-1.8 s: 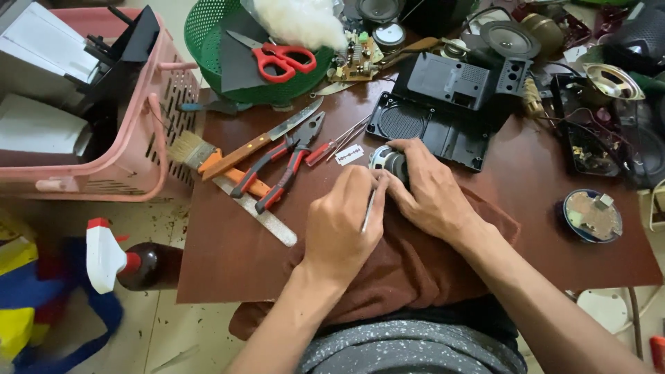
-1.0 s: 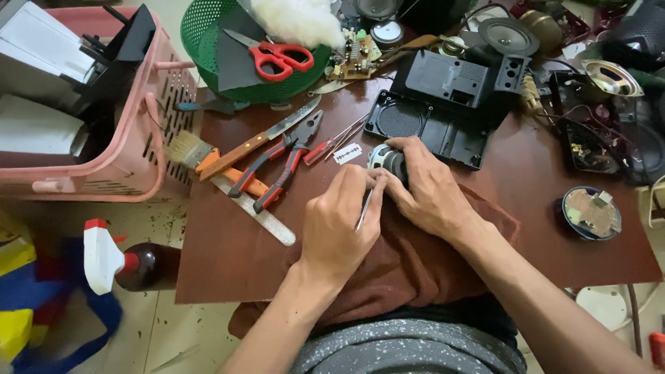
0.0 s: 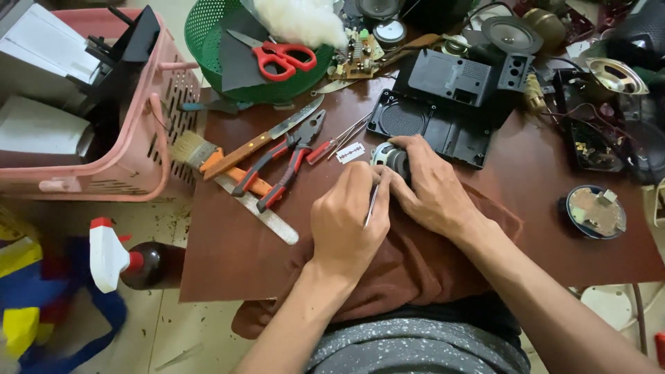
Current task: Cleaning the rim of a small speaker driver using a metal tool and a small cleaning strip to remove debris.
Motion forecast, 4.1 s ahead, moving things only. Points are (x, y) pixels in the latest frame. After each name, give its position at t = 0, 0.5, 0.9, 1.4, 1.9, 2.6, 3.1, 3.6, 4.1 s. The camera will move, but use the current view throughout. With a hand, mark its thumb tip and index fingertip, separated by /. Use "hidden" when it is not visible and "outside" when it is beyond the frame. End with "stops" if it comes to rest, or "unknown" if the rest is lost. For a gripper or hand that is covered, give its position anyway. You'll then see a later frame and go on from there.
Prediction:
small round speaker driver: (391, 160) (392, 158) (395, 161) (395, 157) (395, 160) (393, 158) (396, 160) (404, 156) (402, 163)
thin metal tweezers: (372, 203) (352, 198) (351, 189) (356, 182) (359, 161) (347, 172) (366, 179) (399, 185) (386, 170)
left hand: (388, 167)/(379, 185) (379, 171)/(368, 187) (382, 164)/(376, 171) (388, 159)/(382, 167) (385, 153)/(376, 158) (382, 161)/(376, 163) (399, 162)/(388, 168) (409, 169)/(397, 165) (408, 157)/(395, 160)
right hand: (386, 171)/(389, 139) (383, 177)/(393, 133) (377, 185)/(397, 131) (385, 180)/(392, 124) (384, 181)/(390, 125) (376, 184)/(384, 124) (379, 180)/(391, 139) stops

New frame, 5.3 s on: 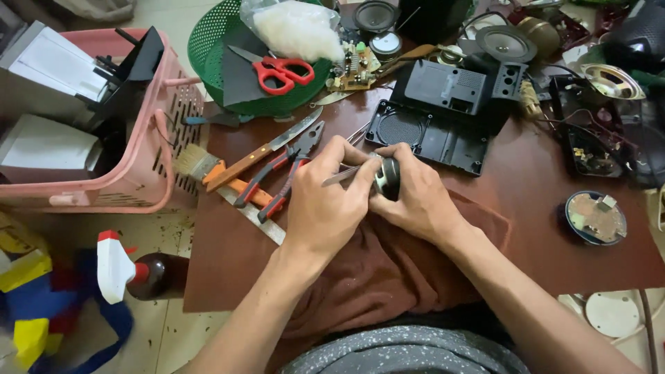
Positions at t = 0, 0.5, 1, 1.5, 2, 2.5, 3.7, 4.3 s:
small round speaker driver: (387, 177) (377, 172) (380, 166) (376, 169) (376, 165) (378, 163) (386, 168) (377, 173)
thin metal tweezers: (342, 176) (341, 205) (331, 204) (343, 205) (339, 214) (350, 210) (373, 191) (342, 206)
left hand: (378, 163)/(368, 167) (375, 188)/(369, 191) (364, 174)/(357, 183) (371, 175)/(362, 183) (366, 177)/(358, 186) (374, 178)/(366, 187) (379, 163)/(371, 174) (370, 179)/(363, 187)
right hand: (372, 199)/(379, 154) (364, 202)/(362, 148) (384, 176)/(371, 143) (367, 196)/(371, 137) (368, 193)/(378, 141) (375, 183)/(380, 139) (377, 180)/(375, 150) (370, 194)/(373, 151)

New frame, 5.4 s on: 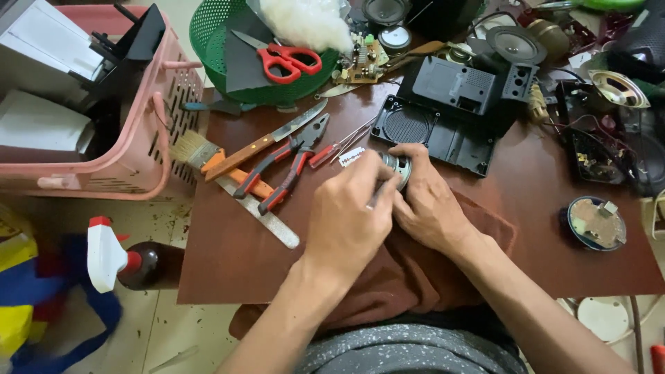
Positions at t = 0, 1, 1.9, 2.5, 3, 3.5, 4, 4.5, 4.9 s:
thin metal tweezers: (377, 192) (393, 201) (383, 207) (382, 190) (379, 205) (372, 195) (385, 186) (358, 201) (361, 194)
left hand: (400, 178)/(389, 182) (404, 179)/(394, 189) (406, 182)/(392, 191) (408, 168)/(392, 177) (408, 171)/(394, 190) (405, 170)/(384, 180) (405, 163)/(391, 173) (395, 168)/(381, 185) (397, 168)/(382, 181)
right hand: (391, 184)/(393, 152) (394, 185)/(398, 152) (387, 186)/(393, 149) (392, 179)/(395, 149) (388, 180)/(391, 149) (387, 181)/(392, 150) (391, 182)/(394, 149) (381, 185)/(391, 131) (385, 187)/(396, 152)

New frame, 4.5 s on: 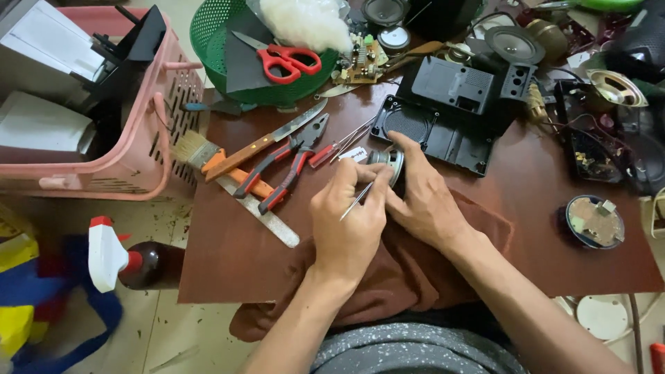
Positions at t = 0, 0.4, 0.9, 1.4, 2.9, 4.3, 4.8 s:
thin metal tweezers: (357, 199) (361, 192) (380, 194) (363, 190) (377, 206) (368, 188) (368, 195)
left hand: (394, 166)/(381, 183) (396, 166)/(381, 180) (411, 166)/(392, 179) (396, 162)/(385, 178) (399, 167)/(383, 186) (396, 153)/(381, 171) (401, 163)/(381, 181)
right hand: (381, 184)/(390, 130) (385, 186)/(395, 151) (387, 179)/(395, 150) (384, 181)/(394, 152) (382, 178)/(392, 131) (379, 182)/(394, 132) (385, 177)/(396, 141)

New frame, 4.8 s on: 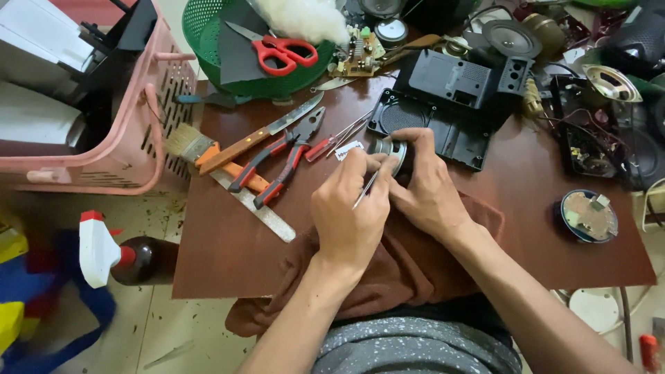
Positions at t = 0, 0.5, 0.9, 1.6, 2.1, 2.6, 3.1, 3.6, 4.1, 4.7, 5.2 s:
thin metal tweezers: (366, 189) (370, 190) (373, 187) (379, 177) (368, 187) (395, 185) (379, 202) (378, 201) (374, 198) stops
left hand: (399, 157)/(379, 175) (402, 157)/(387, 173) (407, 158)/(387, 174) (407, 147)/(384, 163) (400, 155)/(381, 171) (414, 154)/(394, 165) (403, 161)/(384, 177) (400, 165)/(383, 180) (394, 162)/(379, 178) stops
right hand: (383, 171)/(394, 135) (392, 170)/(397, 138) (393, 173)/(400, 137) (385, 178)/(393, 145) (386, 175)/(399, 122) (384, 178)/(399, 143) (381, 171)/(392, 127) (374, 169)/(384, 137) stops

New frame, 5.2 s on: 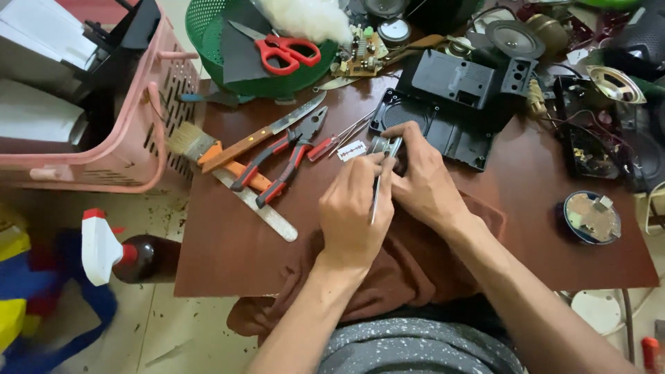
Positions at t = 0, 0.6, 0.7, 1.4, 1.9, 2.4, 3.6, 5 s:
thin metal tweezers: (376, 196) (378, 198) (378, 197) (381, 202) (381, 199) (374, 198) (373, 178) (344, 195)
left hand: (393, 158)/(382, 177) (392, 156)/(381, 178) (395, 155)/(383, 176) (390, 153)/(381, 179) (392, 152)/(383, 169) (389, 155)/(379, 175) (388, 144)/(376, 164) (377, 159)/(360, 172)

